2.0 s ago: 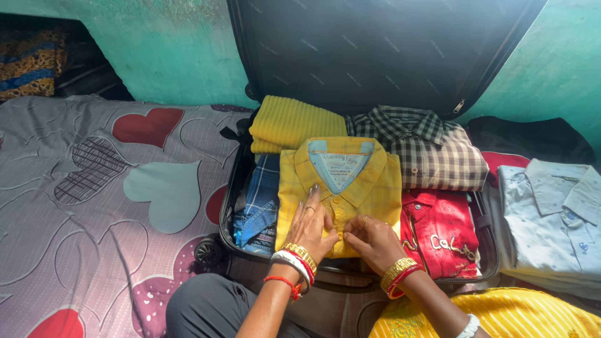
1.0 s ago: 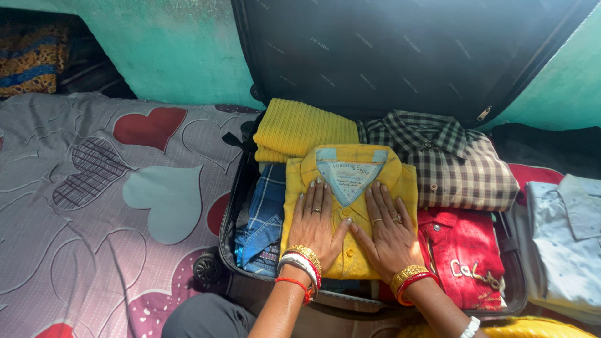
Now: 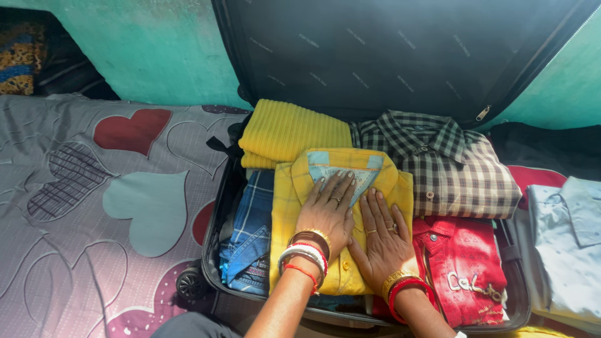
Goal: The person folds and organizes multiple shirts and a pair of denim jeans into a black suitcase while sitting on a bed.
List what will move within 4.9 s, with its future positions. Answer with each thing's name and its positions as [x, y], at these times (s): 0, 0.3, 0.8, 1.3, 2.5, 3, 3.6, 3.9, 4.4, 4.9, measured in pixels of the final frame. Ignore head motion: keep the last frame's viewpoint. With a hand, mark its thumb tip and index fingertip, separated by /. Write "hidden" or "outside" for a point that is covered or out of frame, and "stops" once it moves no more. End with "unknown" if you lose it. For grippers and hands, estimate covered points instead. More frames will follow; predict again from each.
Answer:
left hand: [351, 211]/[353, 180] [355, 217]/[352, 178] [354, 213]/[362, 174] [348, 209]/[343, 177] [343, 211]/[311, 174] [334, 207]/[319, 173] [336, 217]/[311, 184] [328, 229]/[300, 196] [338, 298]/[299, 218] [290, 275]/[298, 218]
right hand: [348, 239]/[367, 196] [349, 237]/[367, 197] [348, 239]/[368, 196] [349, 241]/[369, 198] [352, 209]/[376, 174] [338, 208]/[334, 178] [345, 224]/[365, 189] [354, 242]/[383, 205] [366, 260]/[393, 222] [373, 263]/[393, 226]

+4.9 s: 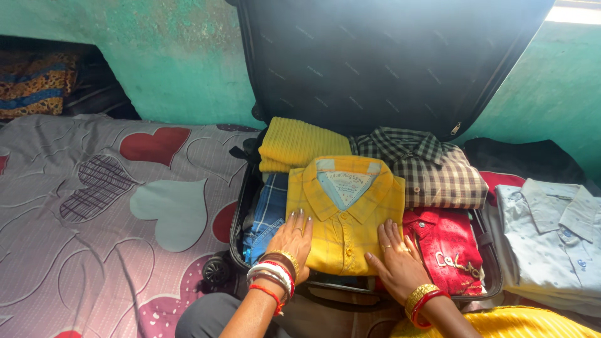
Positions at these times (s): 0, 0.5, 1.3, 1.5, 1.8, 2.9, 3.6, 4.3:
yellow checked collared shirt: [345, 215] [348, 214] [348, 217] [349, 218] [348, 219] [362, 221] [463, 245] [528, 220]
left hand: [300, 264]/[307, 216] [311, 254]/[314, 229] [303, 227]/[285, 213] [303, 228]/[286, 215] [307, 225]/[301, 222] [363, 221]/[373, 219] [451, 219]/[459, 223] [492, 216]/[477, 195]
right hand: [369, 253]/[384, 223] [324, 263]/[317, 222] [330, 259]/[334, 225] [347, 242]/[349, 218] [361, 244]/[359, 233] [417, 232]/[395, 231] [527, 250]/[507, 247] outside

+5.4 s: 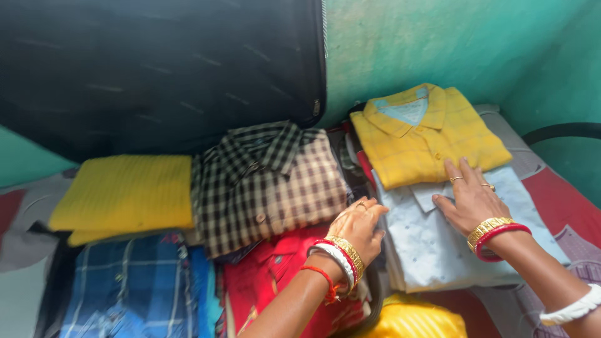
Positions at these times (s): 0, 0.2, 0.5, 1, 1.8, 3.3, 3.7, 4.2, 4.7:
blue plaid shirt: [130, 289] [130, 289] [130, 289] [130, 289] [144, 297] [217, 259] [200, 283] [187, 293] [195, 285]
left hand: [379, 233]/[384, 210] [363, 259]/[367, 237] [288, 301]/[291, 280] [138, 319]/[128, 292] outside/[86, 324] [59, 318]/[59, 283] [10, 314]/[10, 280] [172, 336]/[161, 295] [182, 324]/[161, 285]
right hand: [434, 195]/[449, 160] [404, 213]/[409, 189] [314, 293]/[310, 267] outside/[183, 309] [122, 303]/[139, 291] [304, 222]/[310, 213] [285, 273]/[286, 261] outside/[218, 283] [237, 301]/[253, 279]

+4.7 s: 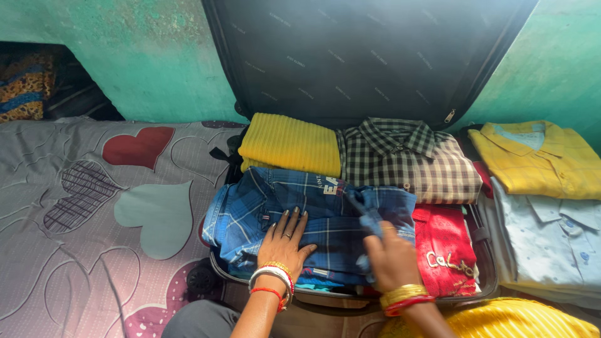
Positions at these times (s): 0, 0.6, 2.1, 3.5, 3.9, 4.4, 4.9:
blue plaid shirt: [312, 226] [343, 234] [350, 235] stops
left hand: [315, 245]/[304, 212] [308, 248]/[301, 213] [343, 194]/[345, 193] [271, 183]/[267, 181] [297, 176]/[291, 177] [311, 207]/[306, 208] [313, 200]/[311, 193]
right hand: [368, 238]/[376, 228] [472, 247]/[483, 236] [464, 198]/[471, 191] [439, 194]/[441, 192] [442, 202]/[448, 193] [447, 239]/[453, 228] [451, 220]/[469, 205]

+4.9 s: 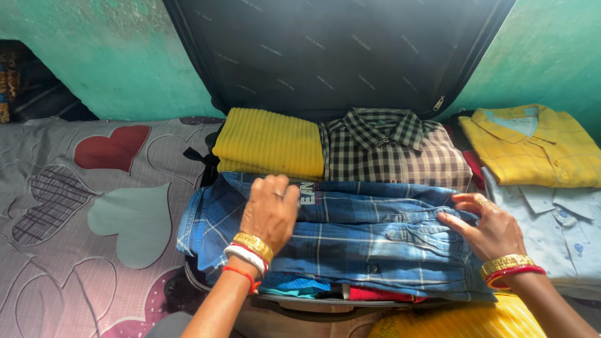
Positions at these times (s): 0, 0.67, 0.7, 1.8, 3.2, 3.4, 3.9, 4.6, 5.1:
blue plaid shirt: [333, 237] [336, 235] [337, 235] [332, 231] [327, 232] [329, 233] [339, 232] [318, 229] [319, 230]
left hand: [294, 203]/[291, 195] [295, 232]/[282, 216] [293, 233]/[278, 215] [271, 221]/[265, 212] [248, 183]/[241, 168] [276, 193]/[269, 178] [341, 241]/[327, 204] [425, 259]/[416, 215] [419, 258]/[413, 217]
right hand: [442, 216]/[460, 199] [435, 260]/[448, 228] [439, 260]/[451, 229] [388, 222]/[397, 197] [341, 237]/[347, 199] [341, 237]/[347, 198] [386, 234]/[400, 194] [457, 230]/[476, 232] [462, 229]/[472, 227]

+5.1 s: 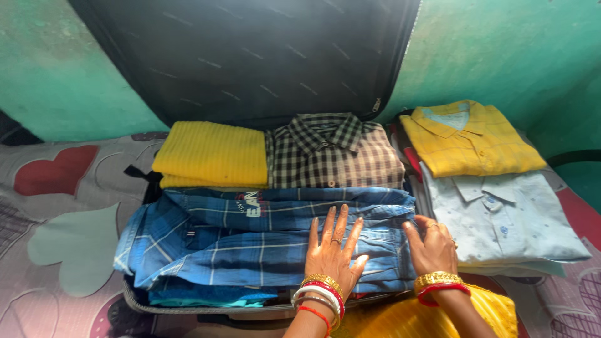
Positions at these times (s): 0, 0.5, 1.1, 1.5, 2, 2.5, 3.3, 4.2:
blue plaid shirt: [272, 239] [265, 239] [270, 239] [274, 240] [276, 239] [267, 246] [250, 246] [248, 247]
left hand: [367, 256]/[359, 217] [365, 265]/[370, 221] [368, 262]/[373, 220] [370, 261]/[382, 221] [369, 259]/[377, 219] [329, 199]/[349, 198] [285, 245]/[264, 219] [288, 227]/[278, 227]
right hand: [407, 224]/[419, 221] [401, 236]/[416, 234] [413, 235]/[424, 234] [421, 229]/[424, 229] [418, 223]/[428, 221] [357, 222]/[361, 204] [360, 233]/[349, 228] [303, 269]/[302, 237]

